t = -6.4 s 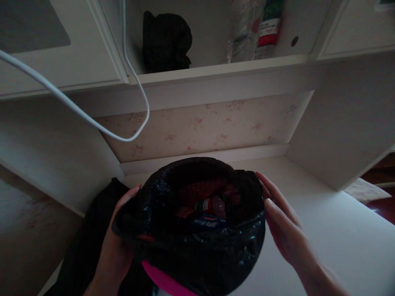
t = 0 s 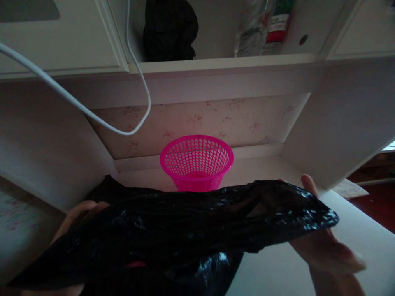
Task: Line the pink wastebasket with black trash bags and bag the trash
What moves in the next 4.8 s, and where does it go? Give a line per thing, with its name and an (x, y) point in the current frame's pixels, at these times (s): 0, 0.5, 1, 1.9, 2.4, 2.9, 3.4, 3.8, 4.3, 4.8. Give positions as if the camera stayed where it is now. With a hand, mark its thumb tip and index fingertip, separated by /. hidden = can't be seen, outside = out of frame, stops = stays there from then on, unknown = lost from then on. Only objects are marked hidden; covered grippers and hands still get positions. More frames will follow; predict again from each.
filled black trash bag: (182, 238) (182, 243) (191, 242) (211, 262) (206, 266) (222, 256) (221, 253) (207, 268) (206, 267) (197, 257)
right hand: (344, 240)/(304, 180) (320, 201)/(289, 189) (303, 217)/(277, 200) (208, 203)/(203, 182) (214, 233)/(205, 221) (214, 206)/(210, 215) (222, 206)/(218, 201) (205, 244)/(197, 231) (211, 241)/(207, 228) (236, 234)/(240, 256)

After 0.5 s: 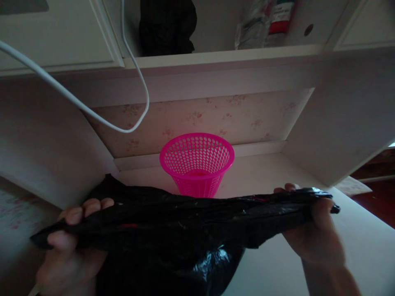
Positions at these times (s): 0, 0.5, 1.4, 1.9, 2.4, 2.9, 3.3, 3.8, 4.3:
filled black trash bag: (182, 243) (189, 243) (210, 262) (205, 267) (222, 256) (221, 252) (207, 268) (206, 267) (197, 256)
right hand: (323, 200)/(290, 187) (305, 217)/(278, 199) (207, 203)/(202, 181) (213, 233)/(204, 220) (213, 206)/(210, 214) (222, 205)/(218, 200) (205, 244)/(197, 230) (210, 241)/(206, 227) (236, 233)/(240, 255)

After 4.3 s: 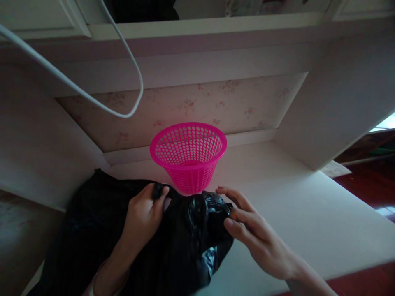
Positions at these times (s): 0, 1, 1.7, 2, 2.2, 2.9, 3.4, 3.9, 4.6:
filled black trash bag: (188, 243) (189, 250) (192, 257) (194, 239) (197, 256) (215, 234) (216, 234) (220, 235) (278, 181)
left hand: (162, 189)/(161, 200) (178, 193)/(188, 194) (187, 195)/(187, 207) (185, 190)/(189, 199) (197, 221)/(198, 198) (203, 240)/(204, 214) (202, 235)/(207, 214) (206, 236)/(212, 214) (202, 248)/(206, 228)
right hand: (227, 219)/(231, 238) (190, 217)/(181, 199) (184, 238)/(181, 225) (178, 252)/(177, 229) (181, 235)/(185, 230) (205, 203)/(206, 205) (207, 204)/(208, 202) (211, 203)/(212, 201) (266, 158)/(270, 152)

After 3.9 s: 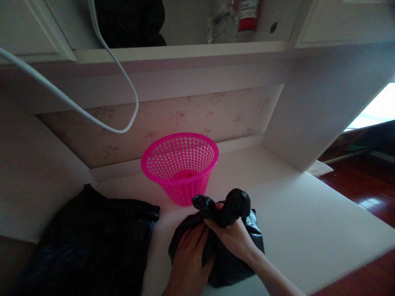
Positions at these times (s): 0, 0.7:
filled black trash bag: (219, 251) (270, 188)
left hand: (205, 253)/(210, 228) (202, 268)/(204, 245)
right hand: (208, 217)/(209, 214) (257, 165)/(260, 159)

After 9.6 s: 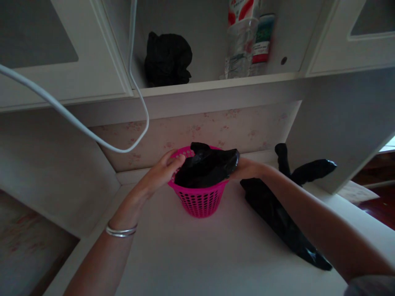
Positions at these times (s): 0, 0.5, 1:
empty black trash bag: (205, 167) (202, 159) (195, 174)
left hand: (186, 156)/(187, 153) (173, 151)/(174, 151) (160, 172)/(168, 173)

